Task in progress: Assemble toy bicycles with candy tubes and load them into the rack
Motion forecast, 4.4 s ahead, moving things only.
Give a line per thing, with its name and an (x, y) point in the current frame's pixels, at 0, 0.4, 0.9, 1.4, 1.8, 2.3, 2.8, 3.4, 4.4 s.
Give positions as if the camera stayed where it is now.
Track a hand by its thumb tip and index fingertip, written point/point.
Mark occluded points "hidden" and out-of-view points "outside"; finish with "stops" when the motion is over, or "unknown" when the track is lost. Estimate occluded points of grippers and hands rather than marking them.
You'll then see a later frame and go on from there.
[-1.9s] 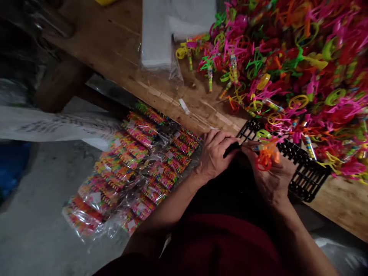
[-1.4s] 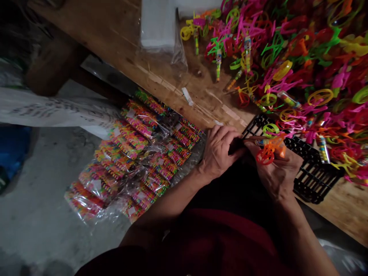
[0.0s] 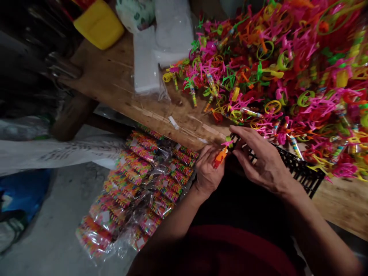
black plastic rack: (279, 163) (270, 163) (272, 163) (269, 161) (268, 160) (268, 164) (267, 160) (268, 158) (282, 170)
yellow and pink toy bicycle: (238, 111) (238, 111) (238, 111) (238, 111) (238, 111) (264, 127) (264, 146) (265, 142) (244, 129)
left hand: (222, 151)/(225, 149) (222, 153)/(225, 154) (222, 153)/(223, 154) (226, 154)/(227, 151) (221, 155)/(226, 152) (224, 156)/(224, 139) (212, 169)/(210, 142) (237, 145)/(233, 118) (231, 162)/(235, 136)
right hand: (235, 150)/(226, 128) (231, 144)/(220, 145) (232, 143)/(221, 143) (258, 166)/(257, 155) (257, 130)/(253, 121) (277, 129)/(281, 122) (275, 159)/(274, 153) (262, 149)/(258, 143) (245, 138)/(238, 138)

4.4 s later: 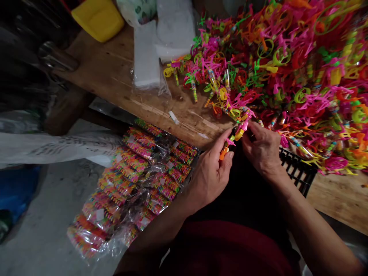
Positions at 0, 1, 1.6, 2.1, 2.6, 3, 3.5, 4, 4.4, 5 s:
orange toy bicycle: (225, 150) hidden (210, 150) (210, 150) (210, 150) hidden hidden hidden hidden hidden
yellow and pink toy bicycle: (243, 124) (238, 120) (234, 119) (233, 122) (231, 125) (230, 127) (230, 127) (231, 127) (232, 128) (234, 126)
red-wheeled toy bicycle with pink rider: hidden hidden hidden (257, 126) (281, 141) (245, 150) (234, 152) (225, 148) stops
left hand: (230, 154)/(235, 130) (237, 128)/(244, 113) (248, 100)/(235, 107) (235, 102)/(234, 105) unknown
right hand: (244, 132)/(237, 132) (252, 130)/(244, 124) (258, 112)/(253, 114) (263, 136)/(265, 136) (263, 146)/(269, 143) (238, 154)/(233, 151) (233, 156)/(225, 155) (226, 159)/(220, 153) (228, 156)/(222, 156) (229, 156)/(224, 160)

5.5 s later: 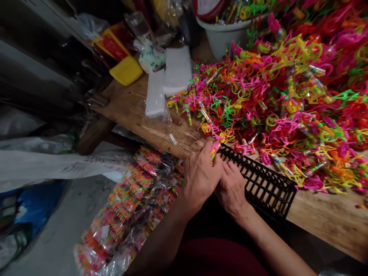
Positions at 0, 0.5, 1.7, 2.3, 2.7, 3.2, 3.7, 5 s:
yellow and pink toy bicycle: (217, 145) (210, 145) (217, 145) (218, 143) (216, 143) (216, 143) hidden (214, 152)
pink toy bicycle with yellow wheel: hidden hidden (237, 165) (241, 163) (239, 152) (227, 149) (222, 142) (219, 150)
left hand: (216, 154)/(214, 141) (210, 158)/(209, 139) (220, 157)/(211, 134) (211, 155)/(218, 139) (210, 156)/(218, 139) (211, 154)/(218, 140) (221, 146)/(215, 126) (230, 138)/(236, 126)
right hand: (215, 174)/(211, 171) (230, 126)/(226, 129) (250, 172)/(247, 164) (240, 169)/(233, 160) (234, 156)/(231, 154) (229, 154)/(223, 151) (227, 151)/(222, 154) (222, 138)/(221, 145)

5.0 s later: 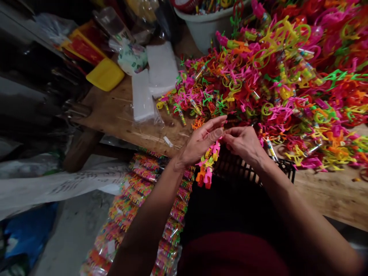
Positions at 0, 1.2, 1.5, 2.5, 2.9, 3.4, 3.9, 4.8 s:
yellow and pink toy bicycle: (213, 149) (216, 147) (217, 147) (215, 147) (216, 149) (216, 144) (209, 141) hidden
pink toy bicycle with yellow wheel: (217, 146) (222, 145) (223, 144) (220, 144) (220, 147) (221, 143) (214, 140) (215, 136)
green-wheeled toy bicycle with orange rider: hidden (257, 161) (256, 167) (234, 171) (220, 164) (217, 160) (208, 156) (216, 183)
green toy bicycle: hidden hidden hidden hidden hidden hidden (258, 123) (251, 151)
left hand: (227, 131)/(231, 119) (242, 131)/(235, 132) (225, 126)/(227, 124) (217, 158)/(221, 134) (229, 164)/(223, 135) (223, 161)/(219, 132) (218, 158)/(213, 132) (217, 140)/(222, 123)
right hand: (219, 133)/(219, 140) (270, 176)/(270, 175) (267, 179)/(272, 180) (231, 174)/(230, 182) (227, 172)/(222, 174) (252, 139)/(245, 137) (278, 138)/(278, 131) (249, 166)/(252, 164)

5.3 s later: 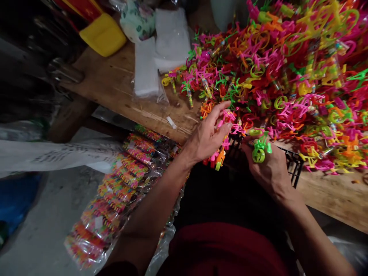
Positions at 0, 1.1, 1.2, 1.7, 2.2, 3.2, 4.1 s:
pink toy bicycle with yellow wheel: (227, 119) (229, 133) (230, 133) hidden hidden hidden hidden
green toy bicycle: (260, 147) (236, 140) (236, 140) (232, 142) (234, 142) (230, 147) (222, 150)
left hand: (229, 127)/(235, 104) (229, 128)/(236, 115) (229, 125)/(235, 115) (235, 127)/(238, 114) (241, 132)/(242, 110) (244, 134)/(250, 128) (228, 132)/(234, 131)
right hand: (244, 145)/(243, 142) (239, 144)/(238, 149) (238, 143)/(237, 149) (235, 142)/(228, 143) (243, 131)/(238, 126) (254, 129)/(249, 129) (250, 130)/(239, 128)

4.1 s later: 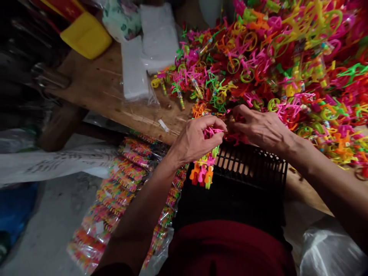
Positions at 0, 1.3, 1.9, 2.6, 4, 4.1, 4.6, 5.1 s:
green toy bicycle: (215, 153) (226, 144) (226, 145) (225, 144) (223, 144) (222, 143) (224, 144) (222, 146)
red and orange toy bicycle with pink rider: hidden (254, 163) (235, 167) (227, 167) stops
pink toy bicycle with lime wheel: hidden hidden hidden hidden (260, 136) (279, 124) (284, 150) (248, 141)
left hand: (221, 134)/(227, 133) (233, 125)/(237, 126) (232, 127)/(236, 127) (235, 125)/(238, 125) (228, 126)/(231, 124) stops
right hand: (244, 129)/(233, 127) (246, 165)/(245, 163) (235, 171)/(228, 170) (233, 167)/(226, 165) (266, 148)/(263, 149) (278, 140)/(273, 145) (259, 157)/(259, 155) (238, 145)/(236, 137)

